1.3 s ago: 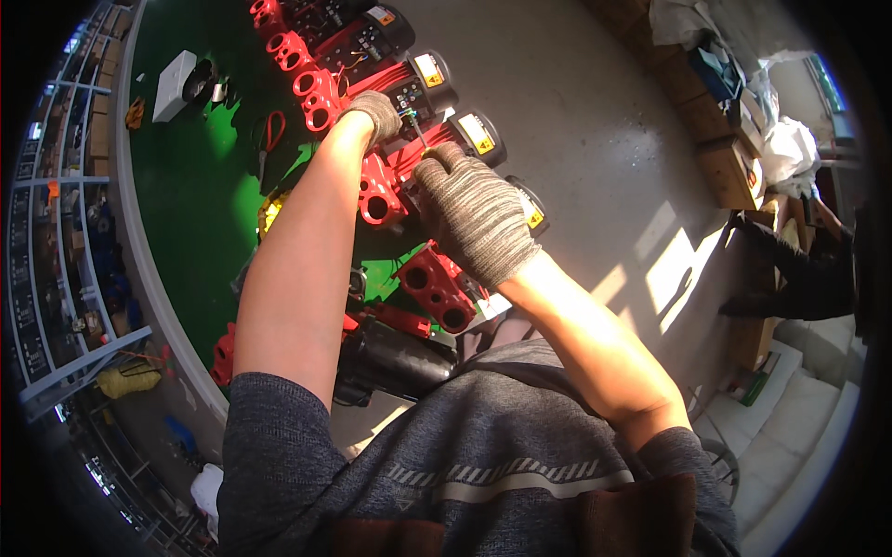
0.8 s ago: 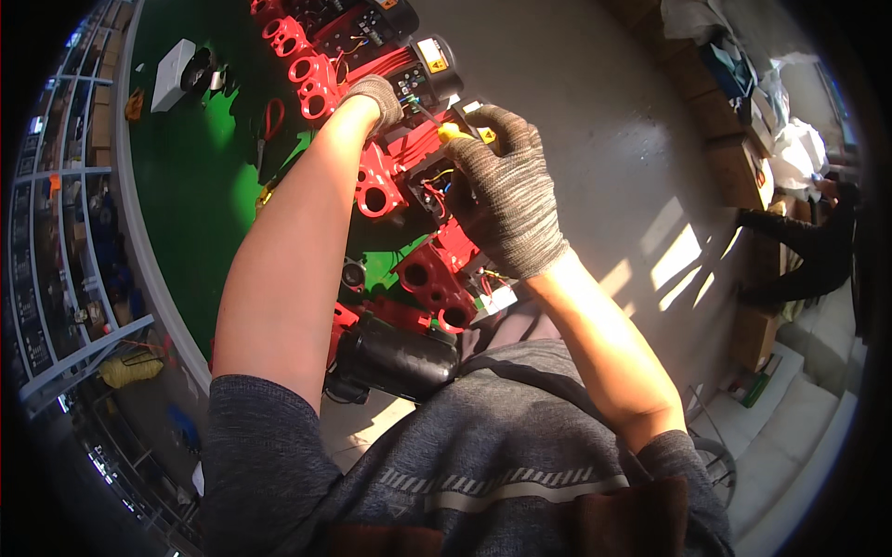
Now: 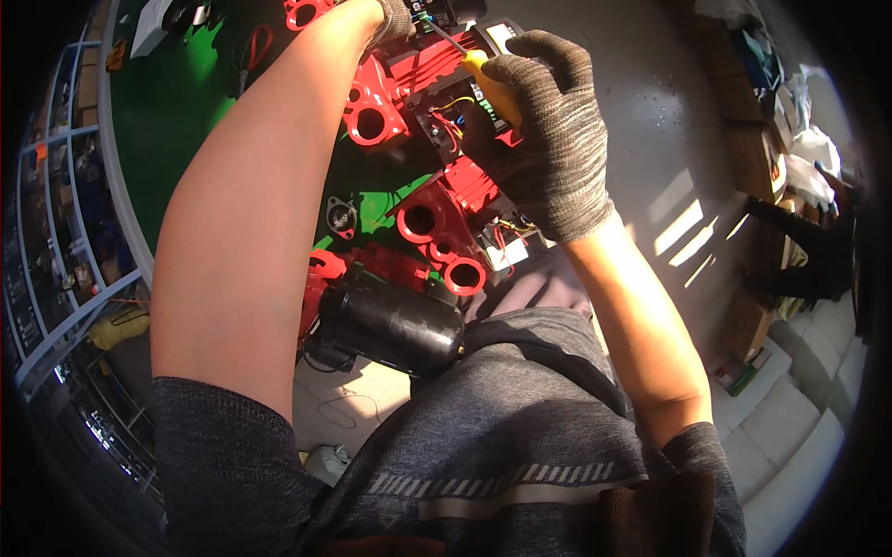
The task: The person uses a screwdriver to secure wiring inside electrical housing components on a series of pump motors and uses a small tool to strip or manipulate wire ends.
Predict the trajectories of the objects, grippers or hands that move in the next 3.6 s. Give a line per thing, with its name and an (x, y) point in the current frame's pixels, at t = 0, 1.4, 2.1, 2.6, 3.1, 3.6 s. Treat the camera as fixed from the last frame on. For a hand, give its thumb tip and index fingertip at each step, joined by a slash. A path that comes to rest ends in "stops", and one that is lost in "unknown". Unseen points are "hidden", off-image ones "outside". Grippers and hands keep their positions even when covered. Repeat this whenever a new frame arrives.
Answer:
yellow-handled screwdriver: (478, 65) (486, 60) (472, 53) (474, 54) (474, 53) (459, 57)
left hand: (384, 35)/(391, 37) (387, 46)/(392, 48) (391, 47)/(394, 49) (394, 47)/(396, 50) (394, 45)/(395, 48) (415, 33)/(407, 40)
right hand: (492, 98)/(486, 57) (494, 95)/(508, 48) (483, 88)/(479, 42) (472, 99)/(468, 46) (488, 106)/(485, 66) (479, 109)/(471, 80)

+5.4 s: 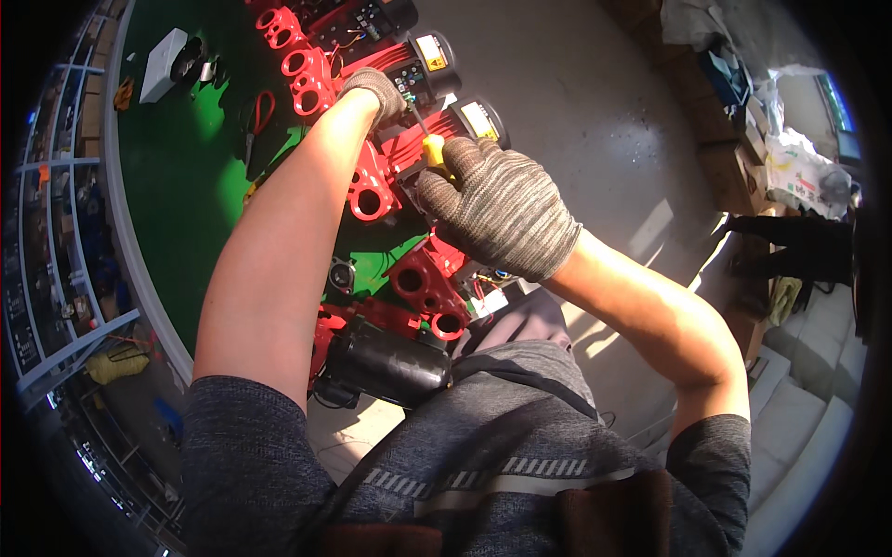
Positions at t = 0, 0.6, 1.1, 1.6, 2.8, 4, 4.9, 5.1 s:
yellow-handled screwdriver: (433, 146) (436, 145) (439, 141) (440, 140) (433, 146) (428, 124) (519, 230) (581, 270)
left hand: (395, 109)/(387, 117) (392, 112)/(389, 109) (396, 105)/(385, 113) (397, 108)/(392, 106) (379, 106)/(383, 97) (389, 109)/(390, 103) (367, 122)/(375, 118) (377, 121)/(383, 117)
right hand: (444, 207)/(427, 175) (449, 209)/(417, 187) (454, 193)/(442, 166) (455, 197)/(441, 167) (436, 151)/(447, 139) (436, 148)/(439, 147) (509, 201)/(493, 182) (576, 242)/(560, 223)

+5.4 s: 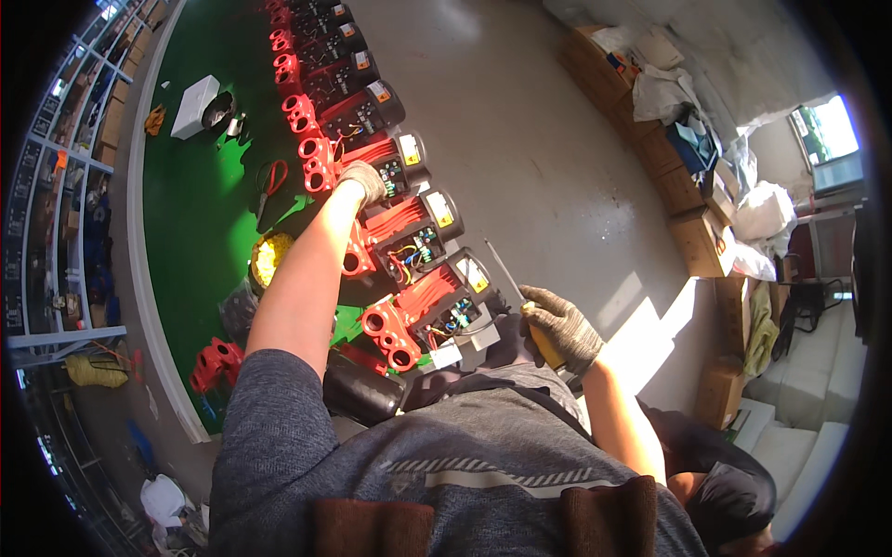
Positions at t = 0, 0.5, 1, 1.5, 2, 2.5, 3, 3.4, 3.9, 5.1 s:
yellow-handled screwdriver: (532, 319) (525, 223) (470, 204) (510, 221) (492, 268) (472, 295) (402, 322) (291, 268) (331, 272) (338, 286)
left hand: (363, 198)/(368, 196) (424, 210)/(417, 190) (423, 369)/(412, 364) (445, 359)/(434, 342) (413, 405)/(407, 382) (388, 428)/(397, 417) (407, 463)/(413, 459) (382, 452)/(386, 448) (263, 315)/(267, 315) (322, 406)/(325, 407)
right hand: (530, 307)/(520, 292) (511, 219)/(496, 217) (449, 202)/(439, 202) (494, 212)/(483, 205) (475, 267)/(466, 249) (456, 304)/(443, 267) (399, 341)/(373, 310) (271, 262)/(267, 247) (337, 300)/(343, 296) (358, 323)/(352, 309)

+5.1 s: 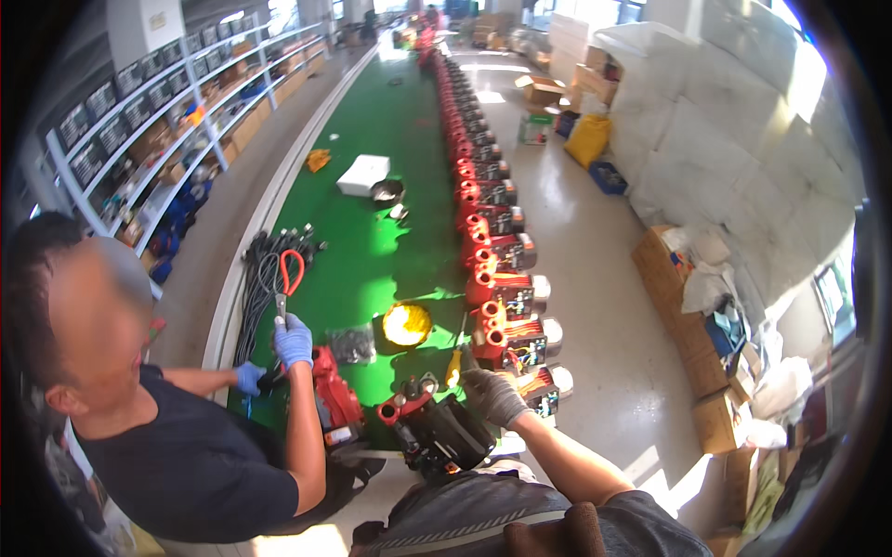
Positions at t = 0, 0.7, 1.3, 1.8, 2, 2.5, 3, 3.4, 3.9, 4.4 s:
left hand: (361, 461)/(361, 464) (404, 542)/(408, 546) (365, 474)/(369, 466) (422, 538)/(427, 535) outside outside outside outside outside (484, 435)/(485, 423)
right hand: (472, 384)/(468, 375) (480, 394)/(473, 382) (510, 427)/(502, 415) (559, 449)/(553, 443) (567, 465)/(562, 461) (592, 517)/(589, 514) (565, 550)/(562, 546) (553, 553)/(553, 548) (548, 494)/(544, 487) (517, 424)/(512, 419)

